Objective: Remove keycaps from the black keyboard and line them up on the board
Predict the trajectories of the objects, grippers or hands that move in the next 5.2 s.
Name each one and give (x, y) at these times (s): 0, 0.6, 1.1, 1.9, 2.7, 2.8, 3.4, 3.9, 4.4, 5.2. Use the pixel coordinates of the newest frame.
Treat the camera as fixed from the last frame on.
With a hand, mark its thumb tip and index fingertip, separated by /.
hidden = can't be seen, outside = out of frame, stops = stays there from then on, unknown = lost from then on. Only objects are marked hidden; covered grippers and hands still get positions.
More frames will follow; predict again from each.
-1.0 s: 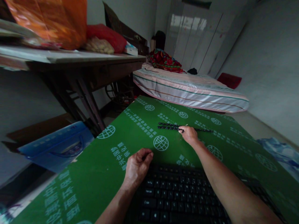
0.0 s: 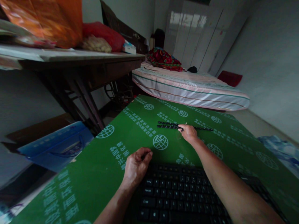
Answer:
wire keycap puller with black handle: (181, 129) (182, 129) (182, 129) (203, 153) (201, 173) (202, 173) (191, 172) (197, 170) (193, 167) (200, 164)
left hand: (151, 153)/(152, 154) (152, 153)/(152, 154) (151, 153)/(152, 154) (153, 153)/(153, 154) (154, 153)/(154, 153) (154, 153)/(154, 153) (154, 154)/(154, 154) (155, 155)/(156, 154) (181, 179)/(188, 170) (187, 177)/(189, 175)
right hand: (179, 130)/(178, 126) (179, 130)/(178, 126) (180, 130)/(178, 126) (192, 147)/(186, 147) (187, 179)/(184, 176) (187, 179)/(185, 177) (178, 175)/(188, 186) (183, 172)/(189, 181) (185, 172)/(187, 176) (189, 170)/(190, 171)

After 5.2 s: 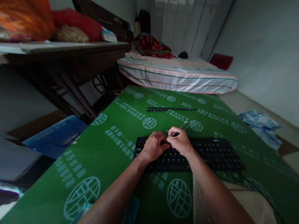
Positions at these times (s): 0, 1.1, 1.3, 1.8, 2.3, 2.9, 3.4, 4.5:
wire keycap puller with black handle: (176, 134) (179, 131) (175, 136) (171, 141) (175, 120) (173, 115) stops
black keycap: hidden (163, 134) (164, 134) (159, 135) (170, 119) (169, 113) (167, 112) (167, 111)
left hand: (168, 145)/(169, 143) (164, 138)/(163, 135) (163, 136)/(160, 135) (163, 138)/(159, 131) (141, 124)/(139, 123) (138, 128)/(139, 129) stops
right hand: (168, 139)/(169, 139) (169, 130)/(163, 130) (167, 133)/(161, 133) (161, 140)/(157, 138) (170, 122)/(169, 119) (170, 116)/(168, 115) (169, 114)/(167, 111) (169, 113)/(167, 111)

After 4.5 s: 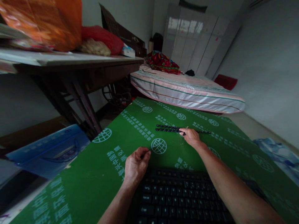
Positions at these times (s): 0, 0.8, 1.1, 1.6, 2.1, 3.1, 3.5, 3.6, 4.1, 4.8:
wire keycap puller with black handle: (184, 134) (184, 133) (192, 135) (220, 162) (222, 161) (227, 161) (225, 163) (225, 163) (210, 173) (199, 177)
right hand: (181, 133)/(179, 130) (180, 133)/(179, 130) (185, 133)/(184, 130) (211, 153)/(203, 154) (210, 156)/(210, 158) (216, 154)/(212, 158) (212, 157)/(210, 162) (211, 158)/(210, 163) (195, 173)/(198, 184) (189, 178)/(196, 189)

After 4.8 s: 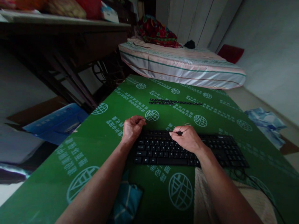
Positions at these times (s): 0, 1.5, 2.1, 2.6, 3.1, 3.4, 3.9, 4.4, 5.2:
wire keycap puller with black handle: (179, 133) (179, 131) (180, 129) (181, 130) (187, 127) (187, 126) (188, 124) (189, 124) (180, 133)
black keycap: hidden hidden hidden hidden (173, 133) (172, 130) (171, 129) stops
left hand: (144, 120)/(145, 121) (159, 129)/(161, 127) (172, 139)/(175, 135) (175, 140)/(178, 139) (173, 135)/(176, 135) (171, 133)/(174, 134) (170, 131)/(171, 129) stops
right hand: (171, 134)/(176, 141) (171, 133)/(174, 136) (174, 133)/(173, 132) (176, 132)/(175, 131) (174, 127)/(174, 130) (174, 127)/(174, 131) (178, 122)/(173, 122) (181, 119)/(175, 114) (170, 133)/(167, 129)

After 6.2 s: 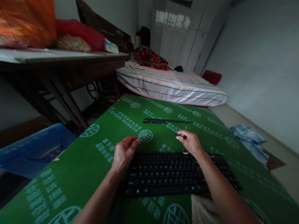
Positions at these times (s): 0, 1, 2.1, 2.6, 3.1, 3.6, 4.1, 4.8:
wire keycap puller with black handle: (184, 137) (175, 128) (171, 124) (171, 124) (172, 124) (171, 124) (172, 124) (186, 133)
black keycap: (177, 135) (172, 127) (168, 124) stops
right hand: (177, 137)/(176, 135) (173, 129)/(172, 127) (169, 125)/(168, 123) (169, 125)/(168, 123) (169, 125)/(168, 123) (169, 125)/(168, 123) (169, 125)/(168, 123) (177, 129)/(173, 129)

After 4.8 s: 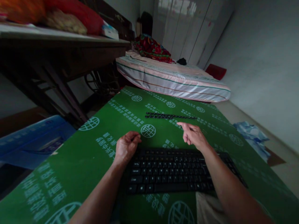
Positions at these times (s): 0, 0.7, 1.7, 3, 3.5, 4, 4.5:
wire keycap puller with black handle: (191, 129) (193, 149) (182, 153) (187, 149) (188, 149) (193, 147) (196, 147)
left hand: (140, 136)/(140, 136) (141, 137)/(141, 136) (142, 137)/(142, 136) (177, 159)/(179, 153) (179, 158)/(180, 158) (178, 156)/(181, 154) (176, 153)/(177, 146)
right hand: (182, 125)/(177, 124) (180, 153)/(183, 155) (172, 153)/(178, 160) (180, 153)/(179, 151) (182, 152)/(181, 151) (181, 148)/(183, 150) (186, 145)/(181, 145)

